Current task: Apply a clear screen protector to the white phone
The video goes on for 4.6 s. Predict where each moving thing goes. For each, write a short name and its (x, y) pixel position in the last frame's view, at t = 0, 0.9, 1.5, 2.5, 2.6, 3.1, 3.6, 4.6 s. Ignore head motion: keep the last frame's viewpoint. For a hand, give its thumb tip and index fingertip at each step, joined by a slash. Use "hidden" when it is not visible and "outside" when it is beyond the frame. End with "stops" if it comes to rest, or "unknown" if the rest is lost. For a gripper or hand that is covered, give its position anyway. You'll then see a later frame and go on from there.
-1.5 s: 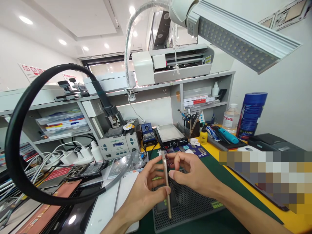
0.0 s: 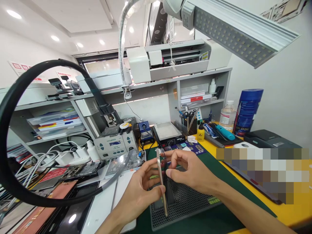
white phone: (162, 182) (155, 176) (166, 177) (168, 189) stops
black-edged glass screen protector: (165, 179) (199, 164) (197, 152) (197, 150) (197, 151) (198, 153) (197, 151) (139, 173)
clear plastic backing film: (120, 164) (120, 164) (120, 164) (120, 164) (120, 164) (125, 164) (133, 175) (119, 170)
left hand: (166, 184)/(163, 160) (152, 174)/(153, 152) (165, 181)/(155, 158) (157, 178)/(153, 178) (155, 178)/(153, 181) (122, 153)/(122, 153) (129, 167)/(124, 168) (130, 163)/(130, 163)
right hand: (166, 172)/(175, 170) (191, 136)/(189, 144) (191, 135)/(182, 138) (192, 136)/(184, 138) (191, 136)/(184, 138) (192, 134)/(187, 137) (191, 132)/(186, 135) (131, 155)/(139, 151)

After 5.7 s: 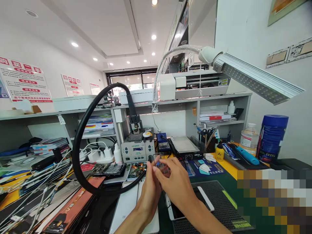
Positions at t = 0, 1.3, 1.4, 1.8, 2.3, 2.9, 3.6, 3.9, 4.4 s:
black-edged glass screen protector: (158, 177) (158, 178) (161, 177) (164, 183) (176, 190) (181, 180) (161, 156) (160, 156) (167, 161)
clear plastic backing film: (156, 177) (157, 178) (160, 178) (164, 185) (173, 192) (180, 181) (161, 157) (160, 158) (165, 162)
left hand: (150, 162)/(158, 157) (156, 162)/(155, 155) (155, 162)/(156, 154) (160, 164)/(165, 158) (172, 178)/(174, 184) (185, 200)/(181, 214) (165, 173)/(168, 178) (165, 172)/(166, 180) (169, 181)/(167, 195)
right hand: (157, 168)/(156, 162) (162, 172)/(160, 158) (163, 168)/(165, 156) (169, 157)/(167, 165) (168, 160)/(168, 169) (180, 150)/(177, 155) (162, 172)/(161, 180) (168, 163)/(165, 180) (165, 178)/(165, 172)

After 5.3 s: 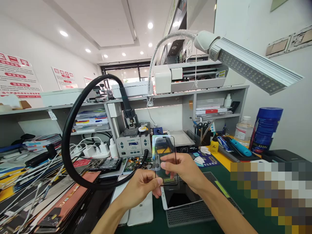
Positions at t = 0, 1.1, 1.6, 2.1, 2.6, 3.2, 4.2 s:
black-edged glass screen protector: (166, 161) (163, 139) (179, 139) (180, 139) (181, 139) (186, 140) (183, 140)
clear plastic backing film: (163, 161) (161, 141) (178, 139) (179, 139) (179, 139) (184, 140) hidden
left hand: (165, 178)/(161, 195) (159, 168)/(159, 176) (161, 170)/(161, 177) (164, 174)/(165, 181) (165, 179)/(165, 179) (166, 210)/(170, 182) (167, 209)/(171, 179)
right hand: (159, 164)/(160, 162) (174, 147)/(173, 152) (188, 139)/(187, 140) unknown

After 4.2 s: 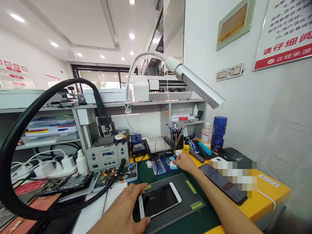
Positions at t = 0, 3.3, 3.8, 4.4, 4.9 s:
white phone: (160, 201) (149, 203) stops
small white cleaning wipe: (173, 163) (150, 194) (153, 195) (151, 200) (145, 199)
left hand: (143, 218)/(147, 186) (153, 188)/(149, 195) (153, 190)/(154, 192) (152, 190)/(148, 198) (142, 197)/(148, 192)

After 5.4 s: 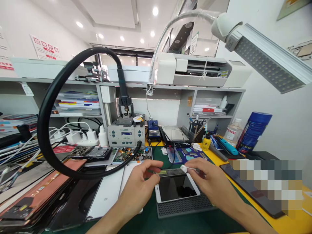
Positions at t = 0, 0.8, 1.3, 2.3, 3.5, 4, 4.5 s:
white phone: (177, 187) (176, 189) (174, 185) (172, 186) (172, 188) (169, 187) (168, 187)
small white cleaning wipe: (184, 169) (189, 184) (193, 190) (191, 182) (187, 175) (183, 177) (182, 183)
left hand: (159, 177)/(163, 166) (160, 183)/(163, 175) (157, 202)/(163, 175) (158, 202)/(163, 178) stops
right hand: (188, 169)/(184, 172) (204, 188)/(187, 185) (211, 202)/(189, 190) (205, 191)/(190, 187) (199, 181)/(187, 181) (195, 184)/(181, 181) (191, 190)/(180, 188)

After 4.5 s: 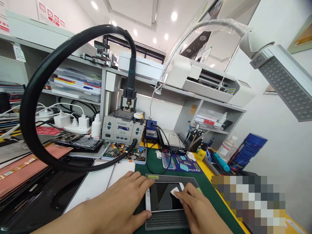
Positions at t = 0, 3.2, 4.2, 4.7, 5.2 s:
small white cleaning wipe: (175, 192) (183, 190) (174, 186) (169, 184) (178, 192)
left hand: (149, 213)/(157, 186) (149, 215)/(158, 203) (148, 213)/(155, 193) (148, 214)/(155, 192) (148, 215)/(156, 190)
right hand: (184, 202)/(171, 197) (184, 186)/(181, 191) unknown

